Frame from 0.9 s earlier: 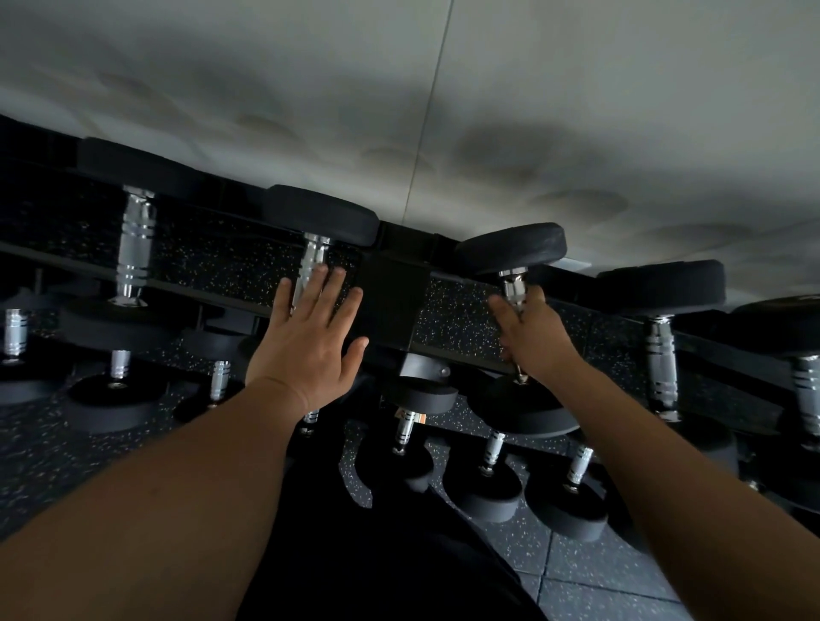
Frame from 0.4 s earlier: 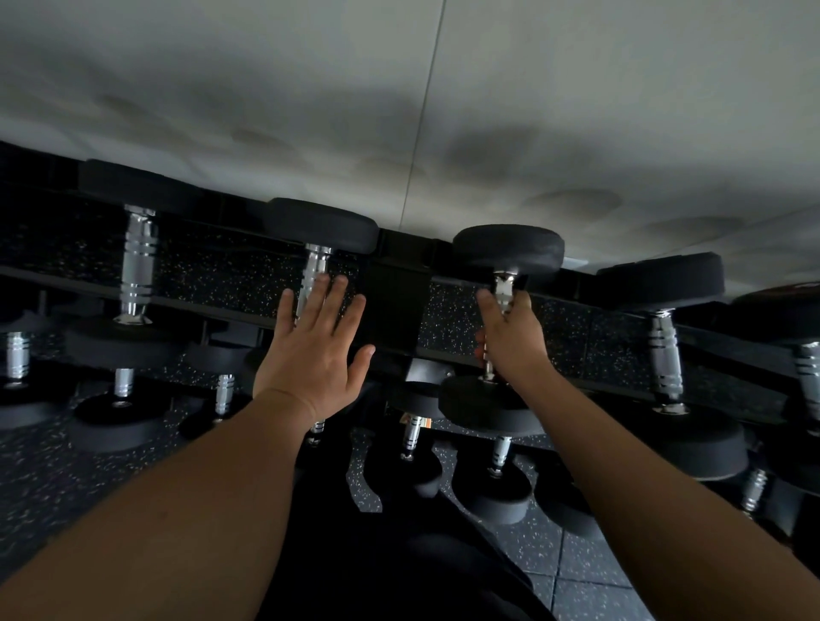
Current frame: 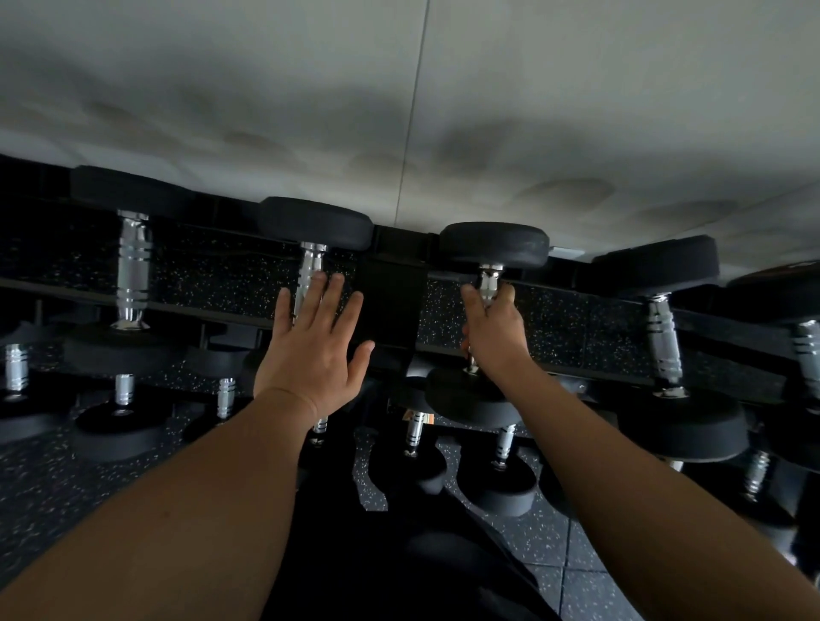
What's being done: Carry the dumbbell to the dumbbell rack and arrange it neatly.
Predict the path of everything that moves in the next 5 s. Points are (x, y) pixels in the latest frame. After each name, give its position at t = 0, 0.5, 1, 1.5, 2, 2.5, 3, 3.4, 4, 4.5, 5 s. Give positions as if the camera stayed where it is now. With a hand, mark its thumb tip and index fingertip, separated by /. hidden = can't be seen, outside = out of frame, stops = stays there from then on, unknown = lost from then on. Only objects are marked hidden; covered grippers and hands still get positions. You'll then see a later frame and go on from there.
black dumbbell with chrome handle: (664, 343) (664, 343) (664, 343) (664, 343) (659, 344) (655, 342) (639, 349) (623, 351) (618, 352) (626, 351) (626, 351)
left hand: (367, 340)/(351, 292) (368, 340)/(352, 291) (371, 345)/(354, 290) (526, 360)/(496, 306) (524, 356)/(492, 309) (522, 359)/(492, 316) (519, 356)/(493, 313) (519, 356)/(492, 314) (521, 358)/(494, 317) (522, 356)/(493, 309) (680, 391)/(637, 336)
right hand: (467, 284)/(483, 294) (455, 296)/(473, 306) (516, 358)/(530, 335) (640, 362)/(666, 333) (636, 323)/(648, 323) (637, 315)/(642, 318) (628, 315)/(630, 320) (612, 321)/(620, 328) (607, 323)/(616, 330) (694, 385)/(701, 362) (805, 364)/(814, 344)

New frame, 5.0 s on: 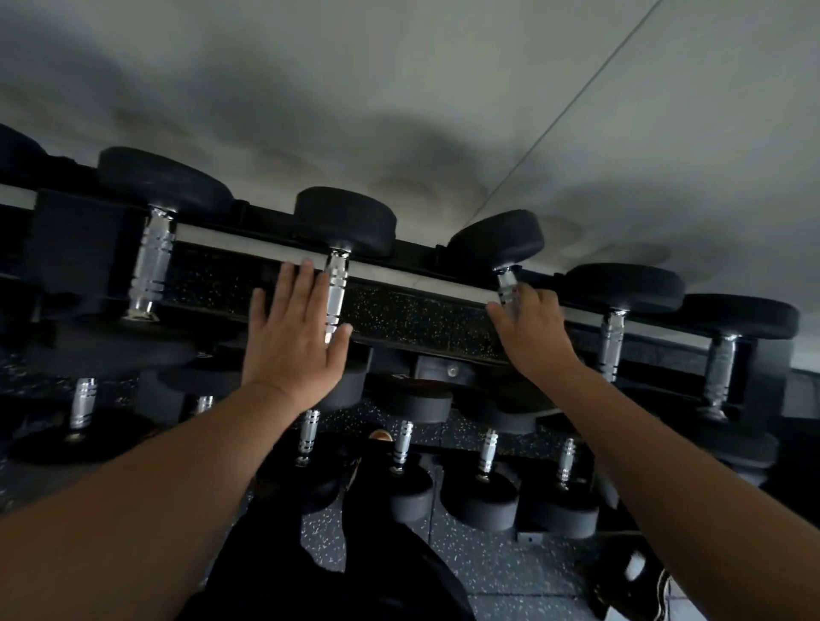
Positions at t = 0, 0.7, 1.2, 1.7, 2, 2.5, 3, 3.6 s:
black dumbbell with chrome handle: (518, 314) (515, 317) (502, 319) (480, 330) stops
left hand: (345, 321)/(320, 272) (364, 325)/(339, 287) (365, 324)/(343, 291) (366, 324)/(345, 290) (366, 325)/(345, 292) (368, 324)/(345, 289) (371, 332)/(340, 282) (359, 366)/(339, 307)
right hand: (491, 307)/(512, 294) (489, 289)/(504, 303) (482, 287)/(487, 301) (472, 293)/(477, 306) (467, 295)/(473, 309) (469, 303)/(473, 311) (436, 359)/(476, 313) (427, 376)/(451, 329)

